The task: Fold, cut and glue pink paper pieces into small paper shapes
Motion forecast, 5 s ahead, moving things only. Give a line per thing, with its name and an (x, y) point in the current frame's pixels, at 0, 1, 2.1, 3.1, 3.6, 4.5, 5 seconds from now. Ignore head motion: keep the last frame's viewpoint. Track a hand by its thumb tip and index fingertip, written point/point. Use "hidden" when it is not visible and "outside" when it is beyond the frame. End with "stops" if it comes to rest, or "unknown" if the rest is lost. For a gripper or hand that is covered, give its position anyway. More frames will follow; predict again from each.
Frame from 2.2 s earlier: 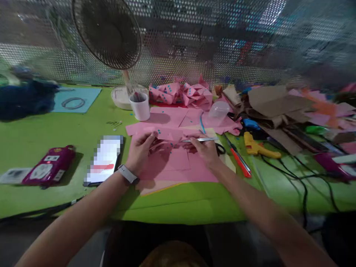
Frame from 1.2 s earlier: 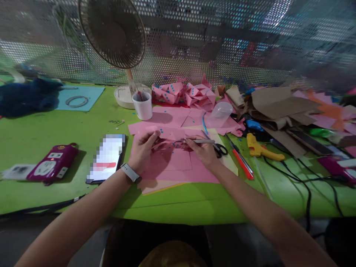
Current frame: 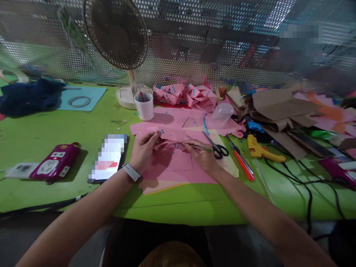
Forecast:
folded pink paper shape with blue dots: (162, 133) (169, 138) (169, 137) (170, 138) (170, 138) (175, 142) (173, 143)
metal tweezers: (196, 145) (198, 153) stops
left hand: (161, 133)/(159, 135) (168, 137)/(169, 140) (169, 138)/(168, 140) (169, 138)/(169, 140) (169, 138)/(169, 141) (176, 143)/(173, 149) (169, 138)/(172, 151)
right hand: (185, 146)/(182, 144) (187, 149)/(181, 146) (189, 149)/(185, 141) (187, 149)/(183, 145) (187, 149)/(182, 146) (187, 145)/(185, 137) (187, 147)/(184, 140)

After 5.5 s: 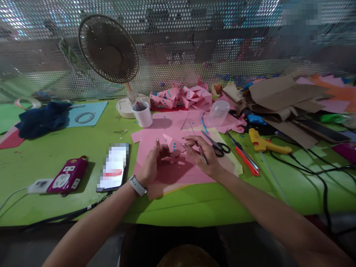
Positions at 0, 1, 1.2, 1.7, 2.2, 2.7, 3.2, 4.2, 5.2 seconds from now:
folded pink paper shape with blue dots: (174, 146) (173, 146) (173, 146) (178, 143) (172, 144) (167, 143) stops
metal tweezers: (201, 152) (200, 153) (200, 153) (205, 148) (211, 139) (200, 149) stops
left hand: (159, 140)/(173, 152) (179, 152)/(176, 158) (179, 153)/(175, 155) (170, 147)/(172, 147) stops
right hand: (186, 148)/(184, 139) (185, 149)/(182, 141) (185, 149)/(183, 141) (190, 145)/(189, 137) (207, 137)/(196, 127) (190, 145)/(188, 143) (189, 145)/(187, 143) (189, 144)/(187, 143) (190, 144)/(188, 138)

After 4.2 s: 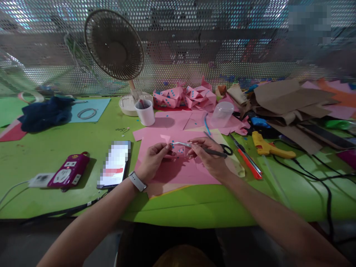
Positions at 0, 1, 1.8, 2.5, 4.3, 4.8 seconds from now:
folded pink paper shape with blue dots: (171, 143) (171, 142) (154, 136) stops
metal tweezers: (201, 149) (202, 148) (205, 145) (207, 146) (200, 139) (200, 139)
left hand: (174, 145)/(172, 150) (173, 144)/(173, 148) (158, 136)/(156, 139) (160, 136)/(157, 140) stops
right hand: (193, 145)/(190, 143) (193, 144)/(191, 138) (195, 143)/(192, 141) (197, 143)/(195, 143) (204, 142)/(203, 147) unknown

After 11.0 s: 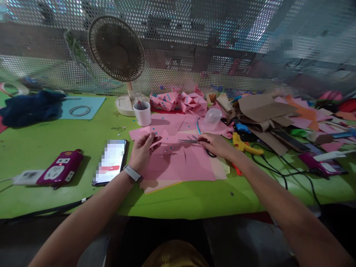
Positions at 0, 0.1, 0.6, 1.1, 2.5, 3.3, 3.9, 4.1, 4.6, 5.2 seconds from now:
folded pink paper shape with blue dots: (153, 133) (153, 133) (155, 133) (154, 134) (156, 135) (157, 135) (167, 140) (169, 141) stops
metal tweezers: (193, 140) (193, 140) (197, 132) (199, 134) (201, 137) (207, 134) (196, 136) stops
left hand: (156, 135)/(155, 136) (156, 135)/(155, 136) (157, 135)/(156, 136) (158, 136)/(157, 138) (159, 135)/(158, 137) (159, 136)/(158, 137) (168, 142)/(169, 144) (171, 145)/(171, 145) stops
right hand: (200, 142)/(198, 142) (201, 141)/(198, 140) (192, 129)/(196, 132) (189, 135)/(189, 137) (190, 138)/(188, 139) (195, 133)/(193, 134) (190, 134)/(189, 136) stops

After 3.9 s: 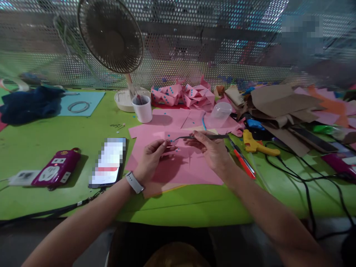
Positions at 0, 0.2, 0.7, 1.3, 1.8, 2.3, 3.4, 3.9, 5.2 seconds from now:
left hand: (169, 142)/(170, 144) (171, 145)/(172, 145) (172, 146)/(173, 146) (172, 145)/(173, 146) (172, 145)/(174, 145) (173, 145)/(175, 148) (173, 146)/(174, 148) (176, 147)/(176, 150) (173, 147)/(170, 148)

